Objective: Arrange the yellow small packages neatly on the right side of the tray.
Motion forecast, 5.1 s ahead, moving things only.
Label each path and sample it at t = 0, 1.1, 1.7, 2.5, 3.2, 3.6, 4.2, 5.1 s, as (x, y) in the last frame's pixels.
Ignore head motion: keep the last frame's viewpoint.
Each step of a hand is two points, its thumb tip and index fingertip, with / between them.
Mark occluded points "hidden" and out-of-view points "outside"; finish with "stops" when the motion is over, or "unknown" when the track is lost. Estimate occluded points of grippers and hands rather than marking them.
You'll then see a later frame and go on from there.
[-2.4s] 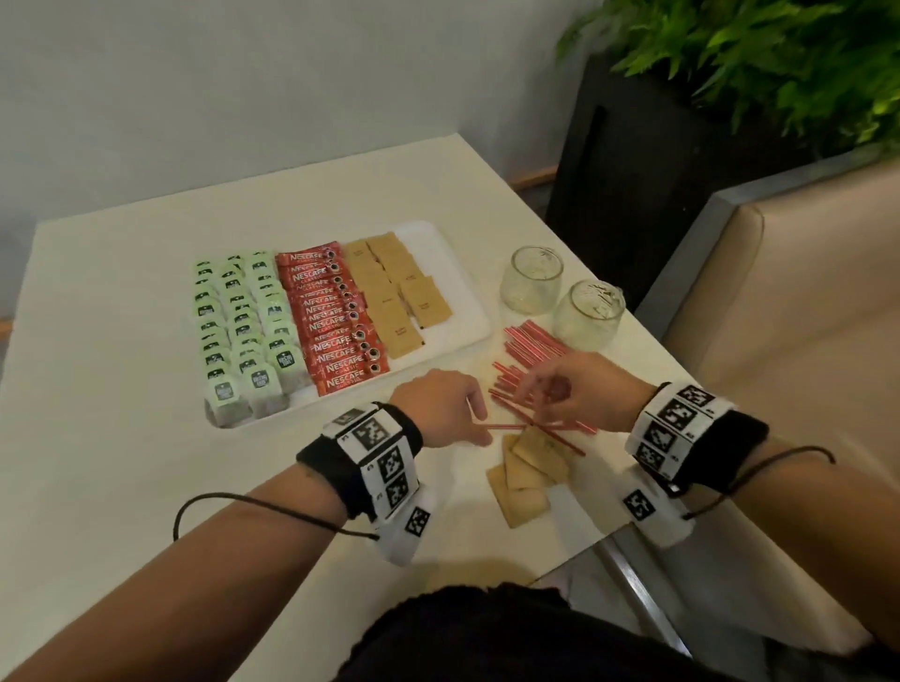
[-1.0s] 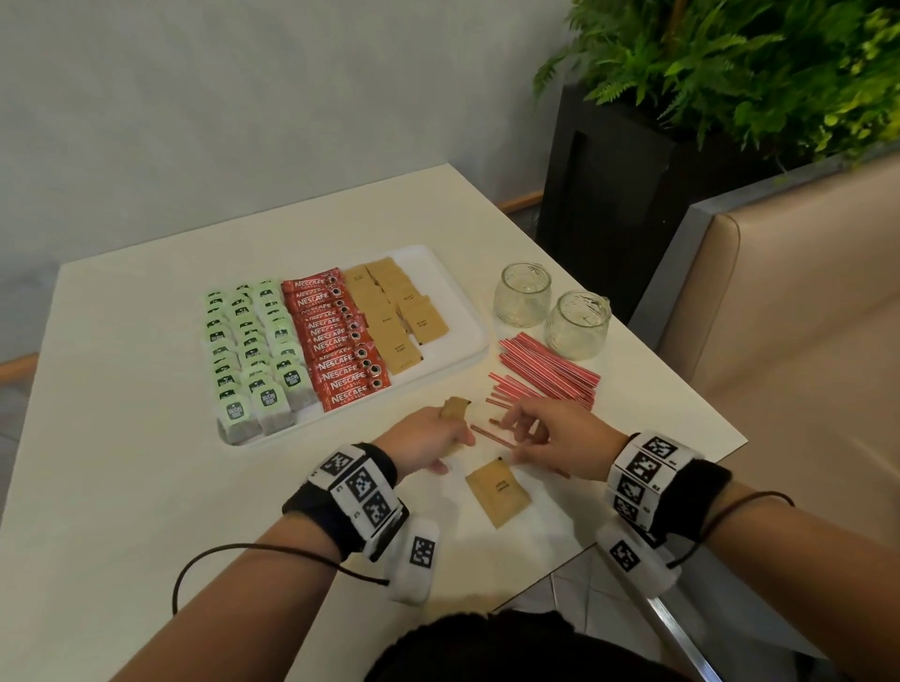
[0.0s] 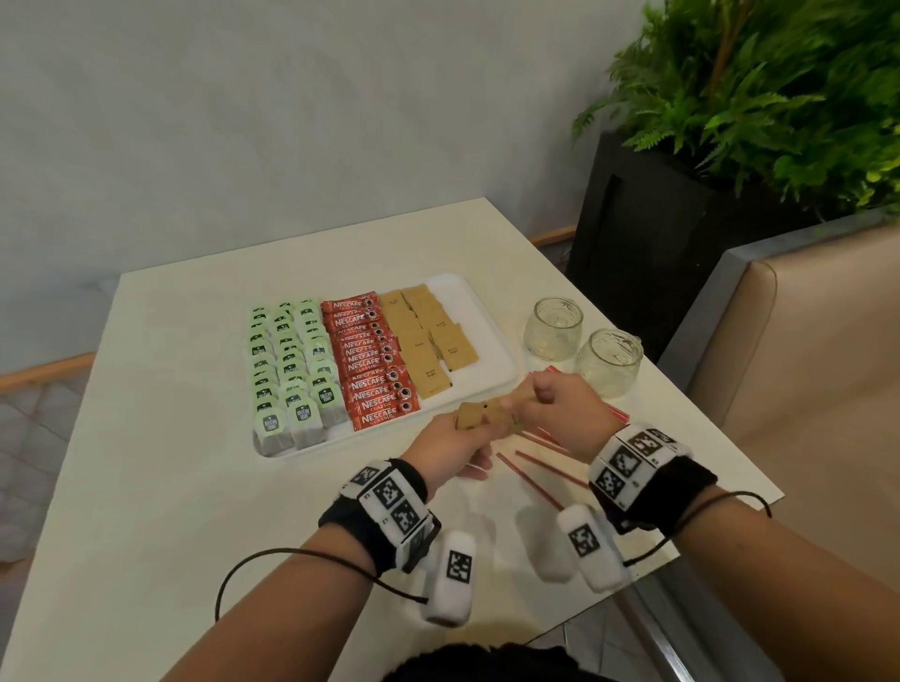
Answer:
yellow-brown sugar packet: (506, 409) (456, 359) hidden hidden (460, 360) stops
yellow-brown sugar packet: (475, 413) (381, 363) (427, 344) (448, 363) (467, 363) (473, 372) stops
yellow-brown sugar packet: (470, 418) (371, 368) (388, 344) (381, 349) (375, 353) (377, 346) (418, 336) (439, 380)
left hand: (506, 425)/(500, 433) (379, 353)/(390, 350) (417, 336)/(420, 330) (437, 356)/(432, 358) (376, 342)/(389, 340) (372, 333)/(384, 333) (417, 349)/(408, 349) (414, 373)/(398, 351)
right hand: (504, 409)/(517, 413) (473, 362)/(475, 362) (442, 337)/(448, 343) (459, 366)/(464, 362) (479, 342)/(476, 348) (476, 359)/(476, 357) (431, 352)/(439, 357) (446, 373)/(453, 375)

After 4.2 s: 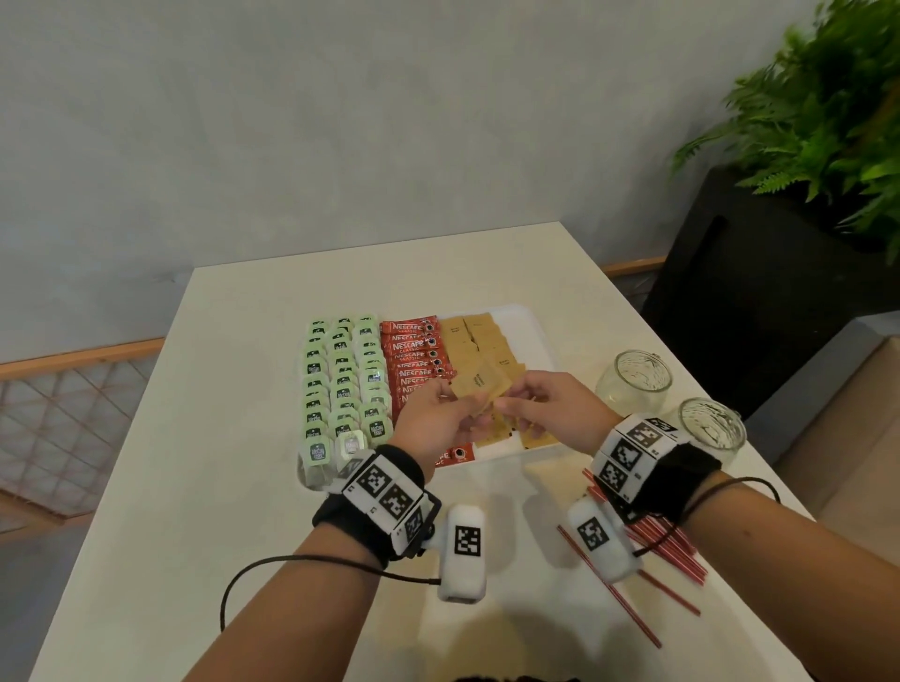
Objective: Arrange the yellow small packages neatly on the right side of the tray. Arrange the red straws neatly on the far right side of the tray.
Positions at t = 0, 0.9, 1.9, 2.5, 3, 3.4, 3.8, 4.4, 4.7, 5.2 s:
yellow-brown sugar packet: (487, 385) (499, 430) stops
bunch of red straws: (678, 541) (678, 541) (678, 541) (678, 541) (678, 541) (678, 541) (639, 465) (624, 502) (614, 525) (583, 526)
bunch of red straws: (662, 554) (662, 554) (662, 554) (662, 554) (662, 554) (662, 554) (644, 525) (622, 538) (621, 547) (602, 564)
left hand: (482, 397)/(472, 396) (473, 418)/(458, 390) (504, 416)/(473, 372) (502, 422)/(474, 375) (504, 428)/(486, 375) (533, 445)/(532, 403) (614, 574)/(610, 552) (593, 552)/(607, 488) (602, 544)/(598, 501) (570, 510)/(563, 505)
right hand: (498, 402)/(504, 408) (506, 420)/(514, 424) (538, 369)/(525, 365) (525, 358)/(508, 362) (550, 374)/(543, 375) (604, 390)/(589, 382) (650, 499)/(635, 459) (605, 560)/(628, 480) (597, 557)/(594, 515) (586, 531)/(580, 517)

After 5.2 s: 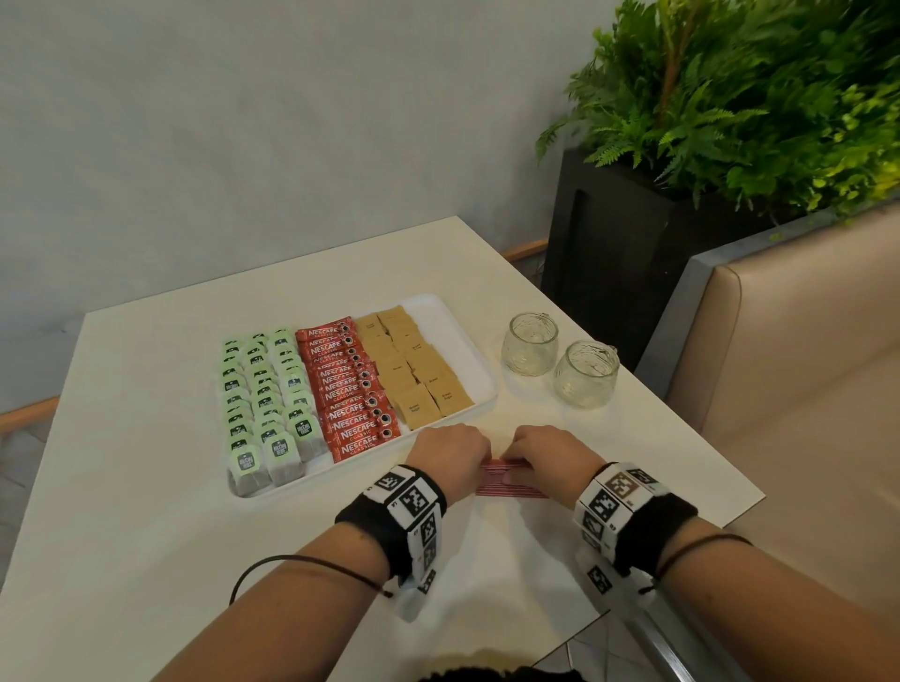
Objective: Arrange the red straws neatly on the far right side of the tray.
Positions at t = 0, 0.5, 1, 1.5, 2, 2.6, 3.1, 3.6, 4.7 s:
bunch of red straws: (501, 468) (492, 466) (496, 464) (489, 424) (383, 327) (418, 343) (459, 370) (464, 325) (452, 291)
left hand: (488, 457)/(484, 456) (474, 453)/(467, 448) (473, 455)/(472, 449) (482, 438)/(470, 440) (423, 318)/(431, 324) (455, 337)/(461, 350) (489, 363)/(481, 382) (487, 336)/(468, 341) (495, 319)/(464, 339)
right hand: (503, 471)/(500, 463) (497, 471)/(495, 455) (496, 470)/(496, 452) (488, 432)/(499, 415) (444, 396)/(474, 268) (433, 414)/(460, 281) (487, 285)/(466, 292) (481, 269)/(467, 310) (456, 265)/(493, 292)

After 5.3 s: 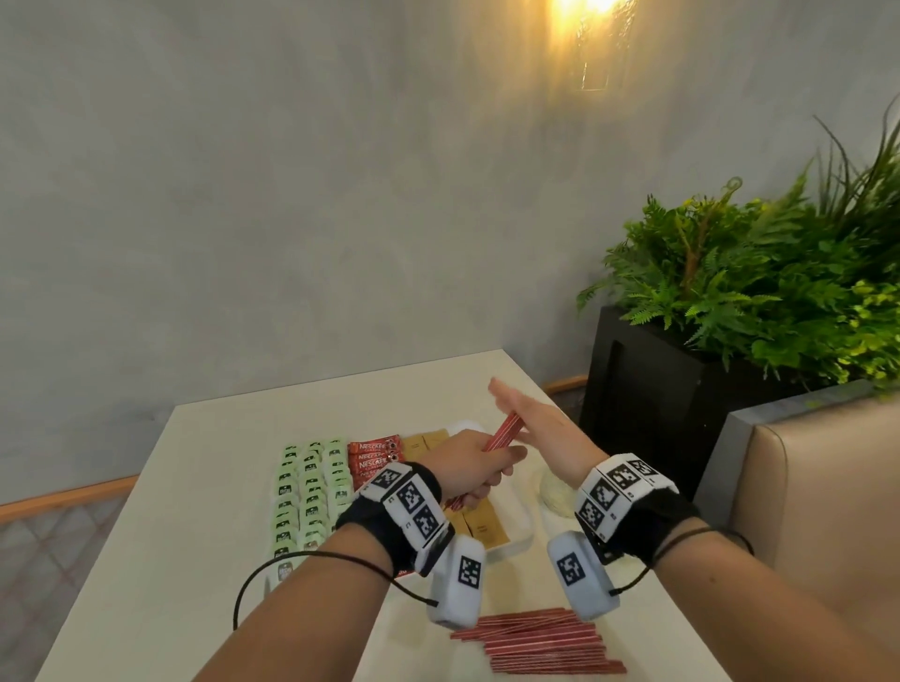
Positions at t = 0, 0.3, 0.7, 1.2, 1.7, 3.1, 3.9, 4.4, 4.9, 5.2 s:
bunch of red straws: (492, 449) (453, 426) (464, 439) (481, 457) (489, 436) (477, 453) stops
left hand: (524, 445)/(506, 468) (472, 397)/(470, 416) (485, 414)/(480, 432) (510, 456)/(490, 458) (500, 446)/(508, 458) (491, 476)/(461, 431) (492, 488)/(460, 440) (493, 490)/(464, 437) (482, 479)/(465, 442) (486, 477)/(462, 440)
right hand: (508, 386)/(490, 376) (462, 490)/(489, 380) (462, 498)/(475, 392) (504, 399)/(493, 417) (480, 430)/(478, 444) (487, 444)/(482, 433) (494, 474)/(471, 450) (489, 494)/(479, 440) (478, 485)/(466, 443) (480, 475)/(471, 436)

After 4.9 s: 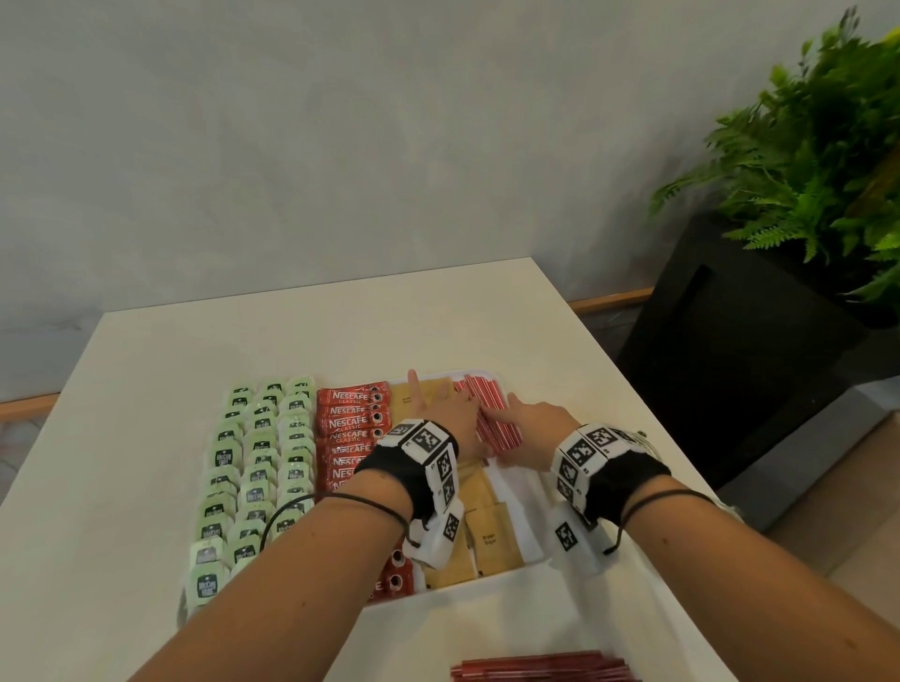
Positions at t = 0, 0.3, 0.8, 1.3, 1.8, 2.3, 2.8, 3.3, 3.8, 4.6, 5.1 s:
bunch of red straws: (491, 413) (492, 412) (493, 416) (494, 417) (492, 414) (491, 414) (489, 410) (492, 434) stops
bunch of red straws: (541, 668) (541, 668) (541, 668) (541, 668) (541, 668) (541, 668) (541, 668) (541, 668) (579, 674) (570, 670) (575, 654)
left hand: (499, 451)/(478, 394) (505, 449)/(475, 390) (514, 448)/(493, 392) (506, 467)/(478, 386) (495, 466)/(470, 386) (488, 464)/(469, 383) (504, 451)/(482, 390) (519, 432)/(493, 362) outside/(532, 667) outside/(549, 679) outside/(551, 673)
right hand: (494, 459)/(480, 398) (498, 446)/(488, 389) (509, 437)/(496, 394) (513, 464)/(505, 409) (504, 464)/(491, 383) (519, 458)/(491, 378) (495, 446)/(493, 397) (516, 446)/(509, 405) outside/(581, 629) outside outside/(593, 677)

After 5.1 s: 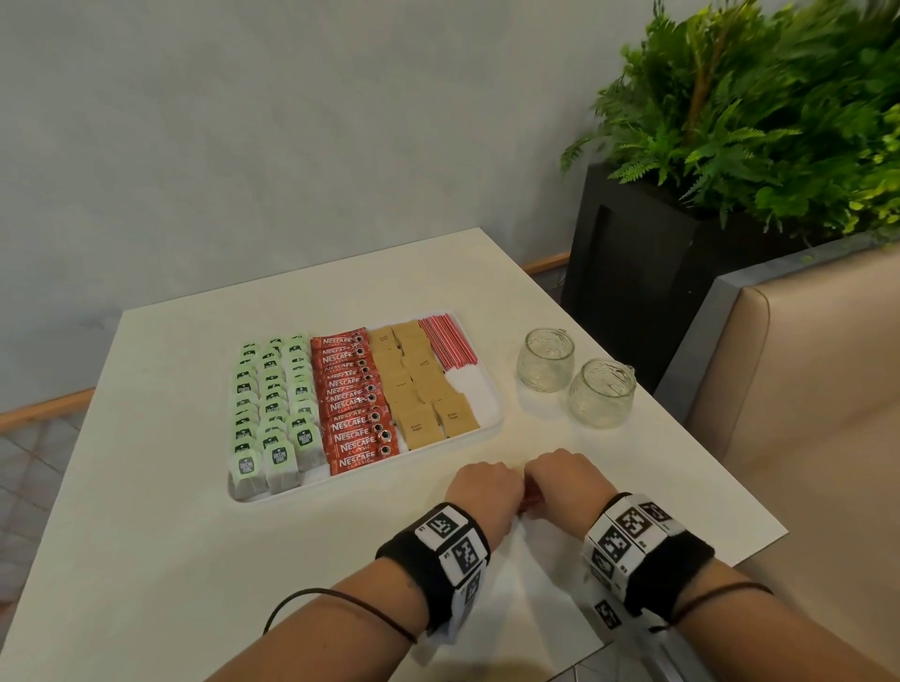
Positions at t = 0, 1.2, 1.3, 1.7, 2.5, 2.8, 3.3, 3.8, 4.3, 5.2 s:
bunch of red straws: (529, 494) (521, 496) (521, 495) (493, 423) (465, 391) (481, 436) (502, 447) (502, 434) (515, 430) (473, 414)
left hand: (498, 500)/(501, 486) (513, 496)/(504, 480) (515, 497)/(501, 483) (509, 427)/(506, 441) (483, 401)/(478, 413) (503, 448)/(487, 462) (508, 466)/(495, 473) (471, 449)/(468, 446) (504, 418)/(495, 429) (497, 410)/(491, 426)
right hand: (530, 503)/(534, 490) (514, 509)/(524, 499) (509, 508)/(522, 497) (510, 411)/(504, 330) (447, 447)/(475, 327) (496, 360)/(471, 348) (493, 387)/(473, 391) (526, 404)/(537, 448) (513, 401)/(547, 429) (475, 376)/(490, 317)

